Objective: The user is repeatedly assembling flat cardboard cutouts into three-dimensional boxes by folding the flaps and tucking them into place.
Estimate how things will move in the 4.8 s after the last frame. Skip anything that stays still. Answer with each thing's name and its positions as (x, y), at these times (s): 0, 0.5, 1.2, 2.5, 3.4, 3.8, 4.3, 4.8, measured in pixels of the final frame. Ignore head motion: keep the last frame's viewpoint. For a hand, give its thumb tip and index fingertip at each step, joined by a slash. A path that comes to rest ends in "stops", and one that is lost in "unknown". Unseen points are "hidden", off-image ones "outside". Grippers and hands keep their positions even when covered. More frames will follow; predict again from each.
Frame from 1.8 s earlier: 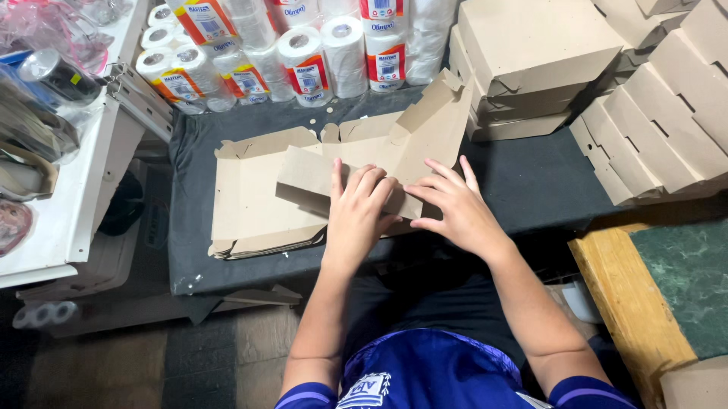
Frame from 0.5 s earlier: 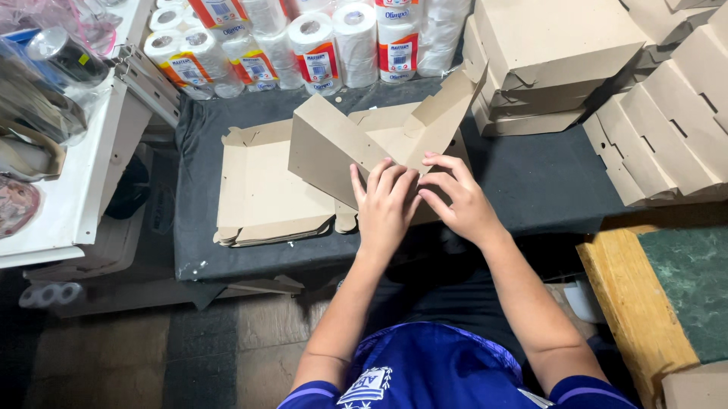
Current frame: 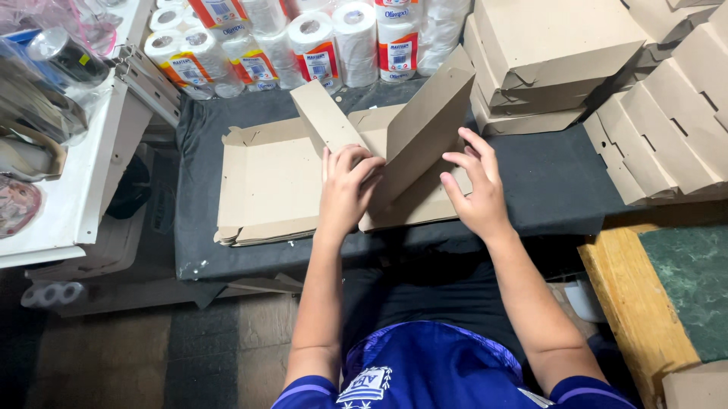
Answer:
brown cardboard box: (387, 153) (382, 151) (389, 151) (405, 154) stops
left hand: (380, 179)/(383, 163) (343, 170)/(351, 161) (351, 182)/(358, 181) (388, 187)/(373, 158) (383, 180)/(368, 163) (387, 178)/(370, 154) (403, 175)/(383, 143) (402, 179)/(382, 146)
right hand: (444, 172)/(446, 156) (434, 178)/(436, 155) (475, 140)/(500, 113) (493, 144)/(497, 136) (508, 155)/(513, 144) (490, 147)/(487, 147) (486, 149)/(487, 144) (486, 145)/(484, 140)

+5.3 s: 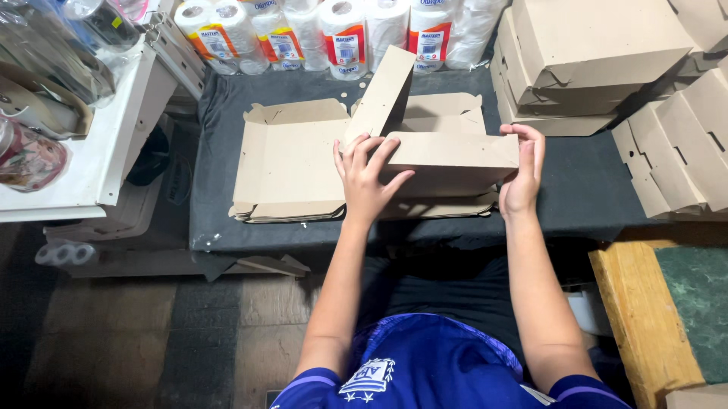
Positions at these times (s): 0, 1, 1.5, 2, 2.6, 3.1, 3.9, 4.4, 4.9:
brown cardboard box: (424, 142) (419, 156) (418, 135) (366, 173) (288, 201) (286, 203) (293, 203) stops
left hand: (413, 172)/(397, 140) (374, 173)/(340, 171) (322, 169)/(313, 174) (341, 230)/(310, 190) (304, 252)/(284, 235) (291, 258)/(260, 240) (292, 240)/(251, 218) (299, 243)/(266, 223) (290, 234)/(263, 219)
right hand: (533, 141)/(515, 128) (469, 164)/(502, 122) (481, 170)/(501, 130) (451, 165)/(442, 124) (352, 228)/(340, 152) (354, 210)/(332, 167) (369, 172)/(349, 173) (363, 175)/(350, 168) (363, 218)/(351, 180)

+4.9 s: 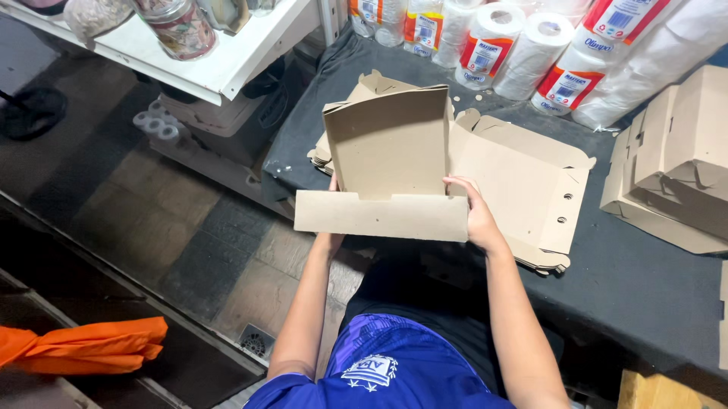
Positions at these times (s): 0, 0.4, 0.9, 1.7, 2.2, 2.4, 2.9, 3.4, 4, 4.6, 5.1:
brown cardboard box: (387, 173) (402, 195) (420, 206) (433, 164) (425, 169) (414, 176) (433, 180) (468, 197) (458, 165) (470, 150) (497, 158)
left hand: (367, 201)/(346, 177) (355, 195)/(344, 170) (382, 226)/(346, 172) (382, 223)/(354, 175) (385, 216)/(360, 172) (375, 216)/(353, 178) (383, 207)/(322, 147) (427, 211)/(421, 151) (410, 186)/(381, 145) (400, 160)/(397, 159) (430, 174)/(437, 178)
right hand: (438, 221)/(446, 181) (451, 225)/(466, 204) (463, 190)/(456, 177) (480, 202)/(489, 181) (475, 208)/(490, 177) (468, 216)/(485, 177) (483, 228)/(518, 180) (489, 227)/(524, 193) (500, 227)/(557, 176) (503, 228)/(530, 199) (516, 215)/(544, 183)

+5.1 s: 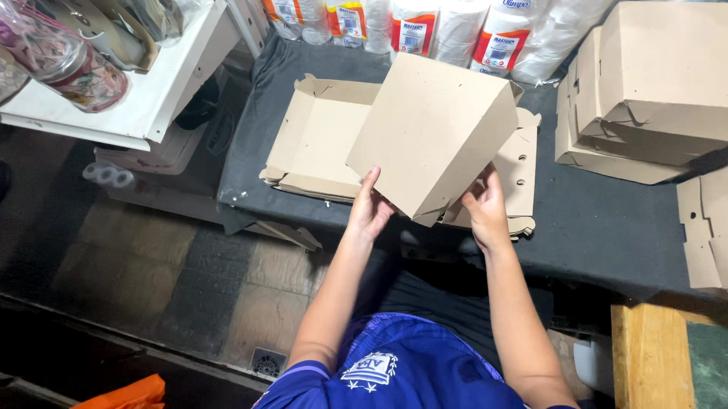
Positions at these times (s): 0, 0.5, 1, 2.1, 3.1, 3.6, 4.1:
brown cardboard box: (436, 136) (441, 131) (434, 124) (434, 133) (500, 146) (590, 161) outside
left hand: (377, 167)/(387, 168) (390, 173)/(406, 178) (399, 175)/(418, 186) (424, 193)/(431, 194) (417, 181)/(410, 165) (471, 162)/(463, 173) (610, 203)/(608, 132)
right hand: (463, 191)/(485, 152) (464, 180)/(484, 150) (468, 174)/(488, 150) (463, 191)/(486, 160) (552, 204)/(569, 178) (605, 248)/(619, 235) (675, 197)/(682, 215)

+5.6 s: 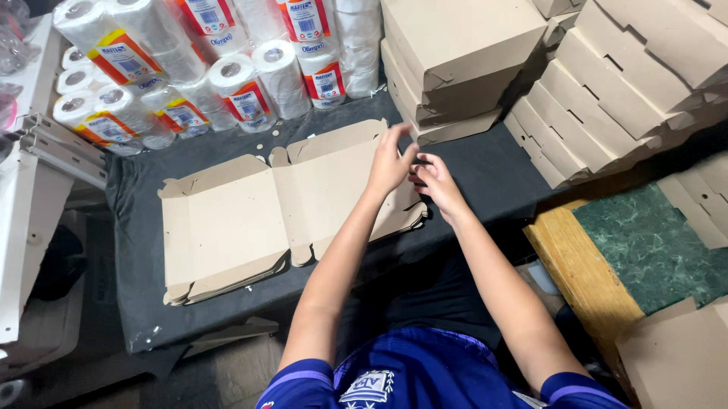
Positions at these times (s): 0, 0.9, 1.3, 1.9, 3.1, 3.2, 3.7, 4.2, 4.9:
left hand: (417, 145)/(413, 123) (373, 216)/(374, 219) (370, 212)/(362, 212) (360, 225)/(355, 224) (367, 213)/(368, 213) (368, 213)/(368, 213) (378, 206)/(379, 206) (366, 217)/(369, 202) (359, 223)/(354, 204)
right hand: (416, 167)/(418, 154) (432, 187)/(430, 178) (423, 191)/(427, 176) (373, 210)/(374, 180) (370, 214)/(369, 199) (370, 213)/(369, 200) (385, 204)/(389, 190) (393, 192)/(402, 182) (411, 183)/(410, 169)

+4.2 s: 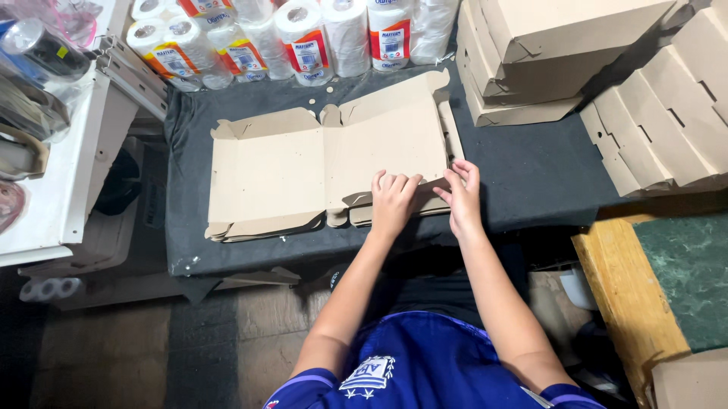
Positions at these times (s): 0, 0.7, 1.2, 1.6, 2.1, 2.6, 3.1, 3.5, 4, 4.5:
brown cardboard box cutout: (336, 166) (325, 160) (295, 167) (289, 175) (296, 174) (294, 172) (308, 170) (314, 165) (304, 143) (333, 169)
left hand: (413, 190)/(419, 176) (407, 195)/(407, 174) (367, 226)/(355, 210) (357, 239)/(347, 232) (354, 237)/(343, 234) (358, 231)/(347, 220) (361, 225)/(358, 201) (341, 215)/(332, 196) (327, 163)/(336, 162) (377, 178)/(389, 148)
right hand: (447, 169)/(458, 161) (472, 162)/(471, 148) (467, 110)/(452, 90) (411, 43)/(388, 31) (379, 71)/(373, 65) (392, 88)/(374, 68) (420, 74)/(410, 67) (442, 94)/(438, 95) (429, 128)/(426, 128) (475, 135)/(478, 137)

